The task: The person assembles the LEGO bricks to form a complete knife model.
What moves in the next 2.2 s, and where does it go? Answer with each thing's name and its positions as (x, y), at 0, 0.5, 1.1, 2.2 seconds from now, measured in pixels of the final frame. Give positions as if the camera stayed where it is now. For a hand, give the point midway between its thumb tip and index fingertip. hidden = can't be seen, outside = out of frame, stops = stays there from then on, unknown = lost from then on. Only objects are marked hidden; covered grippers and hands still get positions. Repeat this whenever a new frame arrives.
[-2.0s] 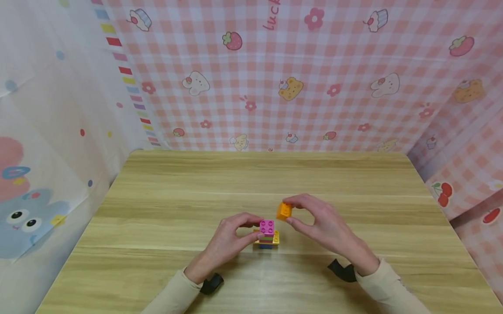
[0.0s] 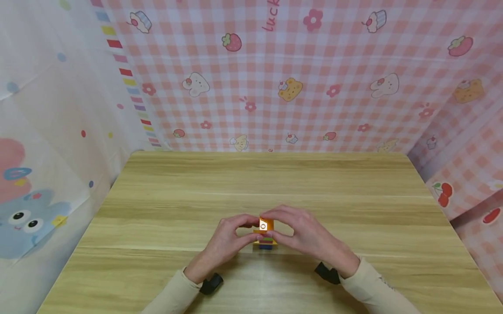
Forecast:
orange LEGO brick: (266, 225) (267, 224) (266, 225) (273, 200)
multicolored LEGO knife assembly: (266, 241) (266, 241) (265, 241) (273, 230)
left hand: (262, 227) (262, 227) (262, 228) (253, 219)
right hand: (262, 224) (263, 225) (264, 225) (273, 199)

